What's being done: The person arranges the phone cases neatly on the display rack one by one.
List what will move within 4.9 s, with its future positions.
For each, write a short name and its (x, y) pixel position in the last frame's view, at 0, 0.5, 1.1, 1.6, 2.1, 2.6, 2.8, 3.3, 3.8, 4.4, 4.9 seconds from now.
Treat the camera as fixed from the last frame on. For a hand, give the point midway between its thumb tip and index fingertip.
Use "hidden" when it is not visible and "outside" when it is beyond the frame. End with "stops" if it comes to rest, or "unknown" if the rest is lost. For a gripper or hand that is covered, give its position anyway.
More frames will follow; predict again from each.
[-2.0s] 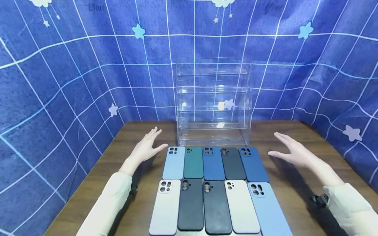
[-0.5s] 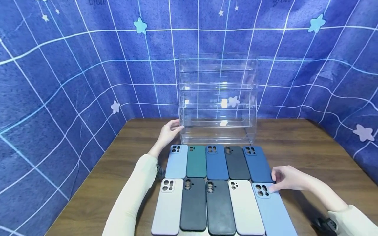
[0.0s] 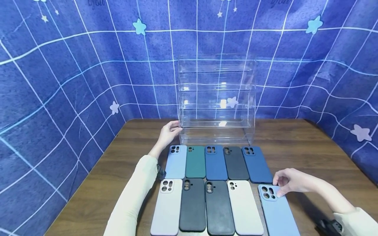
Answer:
large light blue phone case: (279, 212) (289, 212) (300, 208) (299, 209) (297, 204) (288, 188) (284, 182) (284, 174) (284, 167) (281, 151) (278, 133)
right hand: (272, 191) (282, 188) (289, 184) (289, 188) (287, 185) (284, 167) (286, 163) (288, 154) (290, 147) (290, 132) (288, 114)

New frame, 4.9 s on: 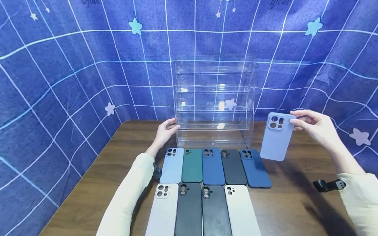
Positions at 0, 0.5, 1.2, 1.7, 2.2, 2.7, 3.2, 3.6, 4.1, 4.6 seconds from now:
large light blue phone case: (278, 136) (274, 116) (269, 94) (264, 76) (257, 64) (251, 50) (248, 38) (243, 38) (238, 45) (232, 48)
right hand: (287, 118) (284, 96) (280, 73) (276, 56) (269, 43) (264, 32) (263, 23) (256, 22) (249, 28) (243, 31)

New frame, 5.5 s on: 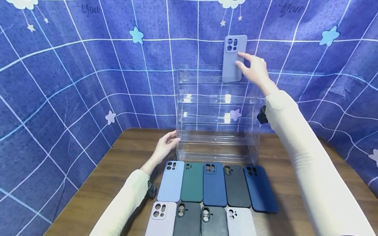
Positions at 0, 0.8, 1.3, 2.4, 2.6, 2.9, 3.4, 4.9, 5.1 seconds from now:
right hand: (234, 57) (234, 61) (241, 62) (250, 81) (248, 88) (243, 100) (240, 125) (238, 195) (239, 202)

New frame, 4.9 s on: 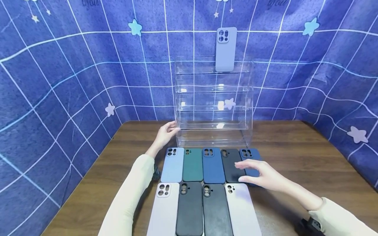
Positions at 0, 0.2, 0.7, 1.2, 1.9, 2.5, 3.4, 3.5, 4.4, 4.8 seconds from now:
pale pink two-lens phone case: (243, 210) (243, 210) (243, 210) (243, 210) (244, 212) (244, 214) (243, 201) (243, 200) (245, 193) (244, 190)
right hand: (234, 172) (235, 178) (236, 187) (239, 191) (240, 195) (239, 197) (242, 179) (242, 178) (244, 170) (246, 170)

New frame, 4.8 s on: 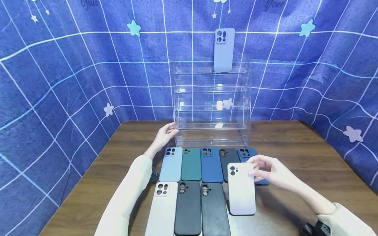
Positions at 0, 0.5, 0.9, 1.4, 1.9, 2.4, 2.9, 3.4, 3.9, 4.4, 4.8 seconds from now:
pale pink two-lens phone case: (242, 189) (243, 176) (243, 163) (240, 152) (238, 140) (238, 127) (235, 110) (231, 99) (227, 88) (221, 75) (218, 65)
right hand: (244, 169) (249, 157) (250, 145) (248, 135) (245, 123) (245, 110) (243, 92) (237, 80) (233, 70) (228, 56) (224, 47)

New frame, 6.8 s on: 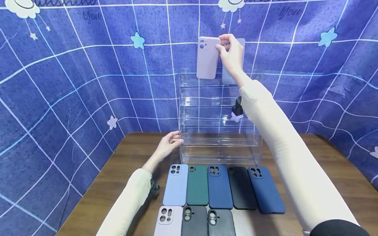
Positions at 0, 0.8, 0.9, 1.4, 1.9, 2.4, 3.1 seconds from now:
right hand: (214, 41) (206, 59) (206, 61) (206, 67) (214, 71) (226, 78) (232, 97)

